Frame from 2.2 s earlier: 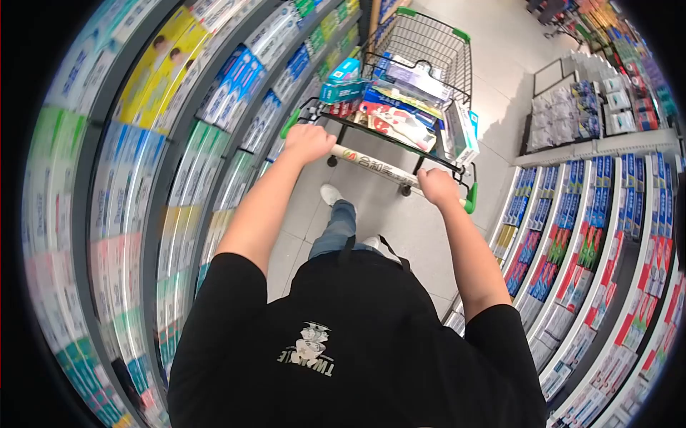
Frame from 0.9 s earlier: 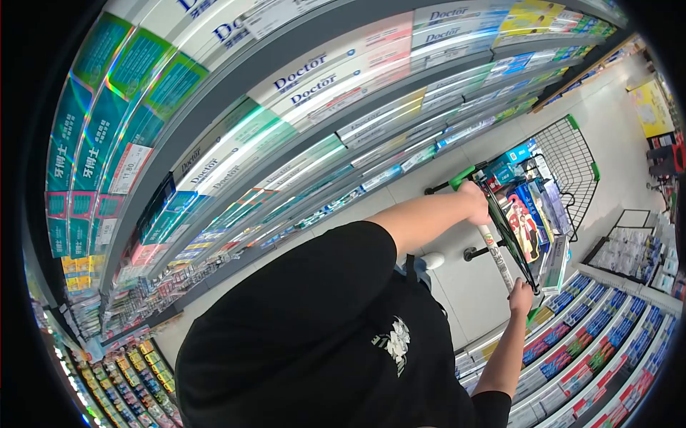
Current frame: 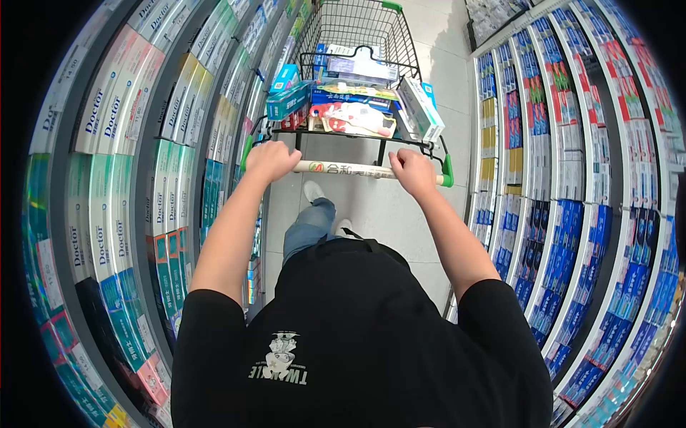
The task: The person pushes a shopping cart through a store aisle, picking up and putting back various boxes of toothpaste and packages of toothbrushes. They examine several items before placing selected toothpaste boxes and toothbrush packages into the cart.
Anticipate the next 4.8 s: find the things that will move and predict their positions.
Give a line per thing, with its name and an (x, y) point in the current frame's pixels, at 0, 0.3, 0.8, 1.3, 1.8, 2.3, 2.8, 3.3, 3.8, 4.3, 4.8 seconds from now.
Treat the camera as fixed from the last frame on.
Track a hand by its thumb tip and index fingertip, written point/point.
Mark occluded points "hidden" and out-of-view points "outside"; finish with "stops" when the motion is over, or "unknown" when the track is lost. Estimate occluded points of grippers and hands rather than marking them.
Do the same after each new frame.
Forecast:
wire shopping cart with green trim: (354, 88) (350, 108) (353, 126) (327, 152) (327, 152) (339, 145) (341, 144) (352, 145) (353, 147) (355, 149) (338, 149)
white and mint Doctor toothpaste box: (421, 108) (420, 128) (448, 153) (327, 247) (125, 257) (83, 247) (81, 232) (81, 217) stops
teal toothpaste box: (288, 102) (288, 102) (288, 102) (288, 102) (288, 102) (288, 102) (288, 102) (288, 102) (288, 102) (268, 220) (215, 349)
left hand: (294, 153)/(281, 163) (290, 179)/(280, 187) (287, 205)/(284, 209) (270, 304)/(245, 261) (140, 317)/(121, 314) (96, 296)/(81, 298) (89, 280)/(79, 284) (86, 265)/(74, 268) (256, 228)/(224, 208) (252, 215)/(241, 209) (211, 334)/(198, 326)
right hand: (392, 158)/(399, 164) (419, 150)/(446, 136) (477, 195)/(479, 178) (383, 258)/(373, 218) (352, 243)/(350, 216) (353, 251)/(358, 229) (353, 252)/(360, 233) (354, 253)/(364, 235) (353, 261)/(366, 247) (353, 264)/(359, 247) (286, 288)/(246, 266)

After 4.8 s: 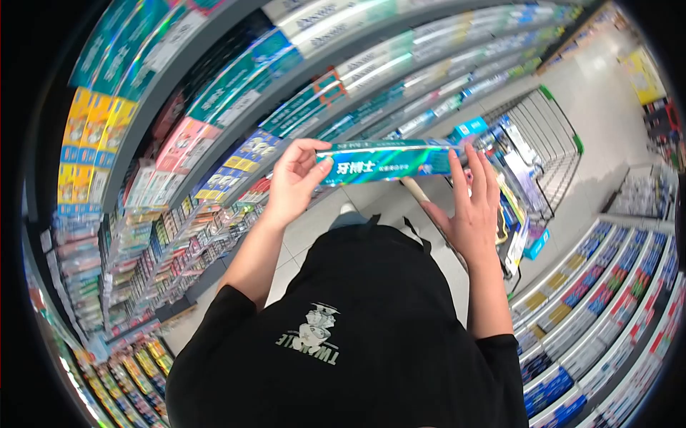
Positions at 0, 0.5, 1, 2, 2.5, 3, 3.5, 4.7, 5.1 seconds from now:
wire shopping cart with green trim: (509, 177) (509, 177) (499, 170) (498, 184) (496, 183) (495, 181) (489, 188) (447, 224) (427, 255)
teal toothpaste box: (388, 162) (245, 120) (208, 92) (225, 68) (229, 65) (227, 65) (231, 69) (220, 61) (220, 61)
green cartoon toothbrush pack: (508, 187) (508, 187) (508, 187) (508, 187) (508, 187) (508, 187) (508, 187) (445, 225) (425, 236)
left hand: (329, 164)/(327, 147) (208, 177)/(186, 146) (174, 142)/(160, 127) (198, 105)/(185, 98) (199, 107)/(183, 94) (195, 100)/(184, 94) (199, 114)/(184, 116) (350, 267)/(336, 235) (335, 286)/(321, 256)
right hand: (432, 203)/(452, 154) (274, 105)/(239, 89) (398, 180)/(396, 157) (426, 233)/(442, 237) (419, 239)/(435, 244) (417, 241)/(432, 246) (416, 242)/(431, 250) (453, 258)/(471, 258) (428, 274)/(435, 268)

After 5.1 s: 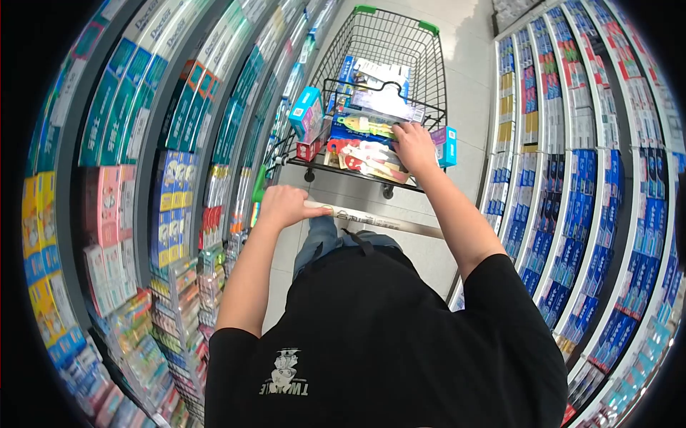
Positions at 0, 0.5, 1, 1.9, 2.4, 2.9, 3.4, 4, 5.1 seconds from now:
wire shopping cart with green trim: (375, 112) (371, 148) (342, 214) (323, 240) (321, 262) (317, 266) (322, 267) (342, 303) (346, 331)
green cartoon toothbrush pack: (367, 126) (359, 198) (296, 284) (157, 339) (147, 342) (141, 335) stops
red cartoon toothbrush pack: (366, 159) (366, 159) (366, 159) (366, 159) (366, 159) (366, 159) (366, 159) (366, 159) (317, 336)
left hand: (330, 214)/(297, 207) (335, 250)/(305, 244) (314, 286)/(320, 271) (156, 351)/(153, 346) (151, 355)/(149, 351) (143, 347)/(140, 344) (180, 352)/(165, 352) (308, 339)/(289, 334) (318, 384)/(312, 372)
right hand: (395, 141)/(395, 130) (389, 216)/(386, 204) (342, 288)/(329, 287) (333, 304)/(350, 301) (329, 317)/(346, 317) (324, 320)/(339, 319) (321, 323)/(338, 321) (327, 345)/(332, 339) (336, 381)/(336, 375)

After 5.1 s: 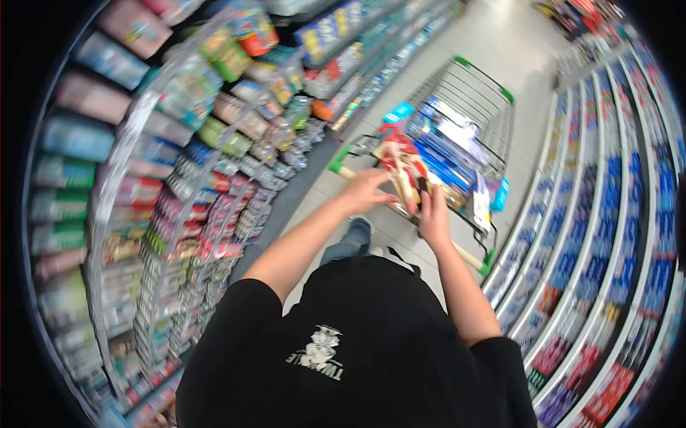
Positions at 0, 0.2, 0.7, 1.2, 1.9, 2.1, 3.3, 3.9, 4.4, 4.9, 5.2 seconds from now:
wire shopping cart with green trim: (448, 148) (448, 148) (430, 163) (410, 172) (385, 181) (374, 190) (352, 294) (347, 362) (332, 365) (334, 294) (313, 310)
red cartoon toothbrush pack: (403, 168) (370, 182) (238, 223) (147, 249) (119, 251) (121, 251) (123, 246) stops
white and blue toothbrush pack with yellow label: (481, 203) (481, 203) (481, 203) hidden hidden hidden (409, 274) (373, 305) (296, 325) (229, 314) (211, 310)
left hand: (396, 197)/(396, 178) (361, 198)/(373, 196) (238, 236)/(242, 230) (153, 259)/(152, 251) (126, 261)/(125, 258) (128, 264)/(127, 261) (291, 332)/(294, 319) (300, 373)/(300, 353) (256, 380)/(248, 361) (200, 374)/(188, 364) (181, 372)/(177, 364)
right hand: (425, 193)/(427, 187) (401, 206)/(403, 197) (373, 221)/(391, 224) (351, 231)/(366, 229) (331, 238)/(349, 242) (322, 241)/(339, 246) (369, 336)/(392, 332) (364, 400)/(375, 387) (306, 407)/(297, 388) (300, 337)/(318, 342) (284, 342)/(309, 345)

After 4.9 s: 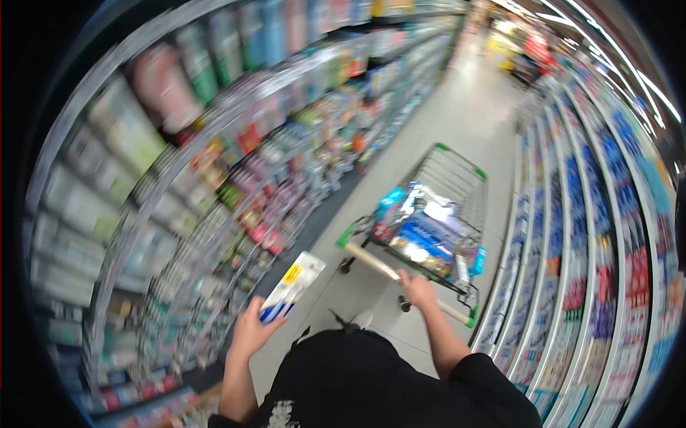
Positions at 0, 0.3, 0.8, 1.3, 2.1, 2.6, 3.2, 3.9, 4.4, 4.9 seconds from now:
wire shopping cart with green trim: (429, 225) (411, 244) (386, 267) (374, 283) (372, 292) (369, 293) (371, 314) (358, 334) (354, 335) (348, 339)
white and blue toothbrush pack with yellow label: (292, 288) (222, 311) (155, 352) (125, 383) (125, 382) (120, 377) hidden hidden hidden hidden
purple toothpaste box: (443, 217) (443, 217) (443, 217) (443, 217) (443, 217) (443, 217) (443, 217) (443, 217) (395, 302) (407, 321)
left hand: (285, 319)/(265, 308) (228, 340)/(220, 335) (169, 366)/(169, 365) (136, 390)/(138, 390) (135, 388)/(135, 385) (126, 381)/(127, 378) (144, 384)/(137, 385) (298, 360)/(297, 343) (304, 374)/(303, 358) (302, 377)/(302, 358)
right hand: (400, 272)/(406, 289) (385, 280)/(399, 293) (357, 306)/(377, 314) (344, 325)/(365, 330) (337, 337)/(359, 339) (337, 338)/(360, 343) (338, 352)/(352, 361) (320, 383)/(333, 383) (388, 348)/(397, 337) (385, 366)/(394, 364)

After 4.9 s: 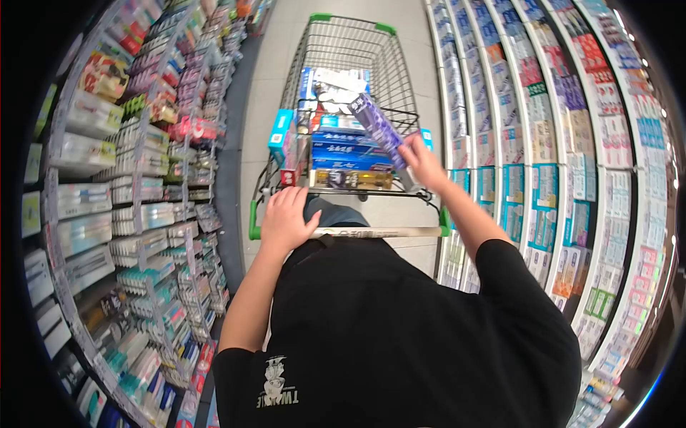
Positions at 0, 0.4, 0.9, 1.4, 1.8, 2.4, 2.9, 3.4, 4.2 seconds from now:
wire shopping cart with green trim: (345, 131) (369, 118) (394, 106) (430, 96) (449, 86) (467, 75) (475, 62) (479, 50) (482, 46)
purple toothpaste box: (378, 131) (410, 177) (521, 159) (587, 186) (600, 196) (604, 174) (604, 120) (578, 97) (577, 81)
left hand: (318, 213)/(305, 191) (323, 196)/(312, 172) (349, 166)/(337, 147) (390, 146)/(378, 124) (410, 114)/(398, 101) (437, 88)/(419, 78) (454, 102)/(435, 93) (468, 89)/(449, 81) (474, 75)/(459, 66)
right hand: (399, 150)/(404, 146) (405, 202)/(418, 189) (476, 174)/(478, 171) (537, 201)/(539, 187) (553, 209)/(556, 198) (571, 191)/(559, 173) (583, 148)/(567, 130) (555, 119)/(558, 120) (562, 97)/(566, 95)

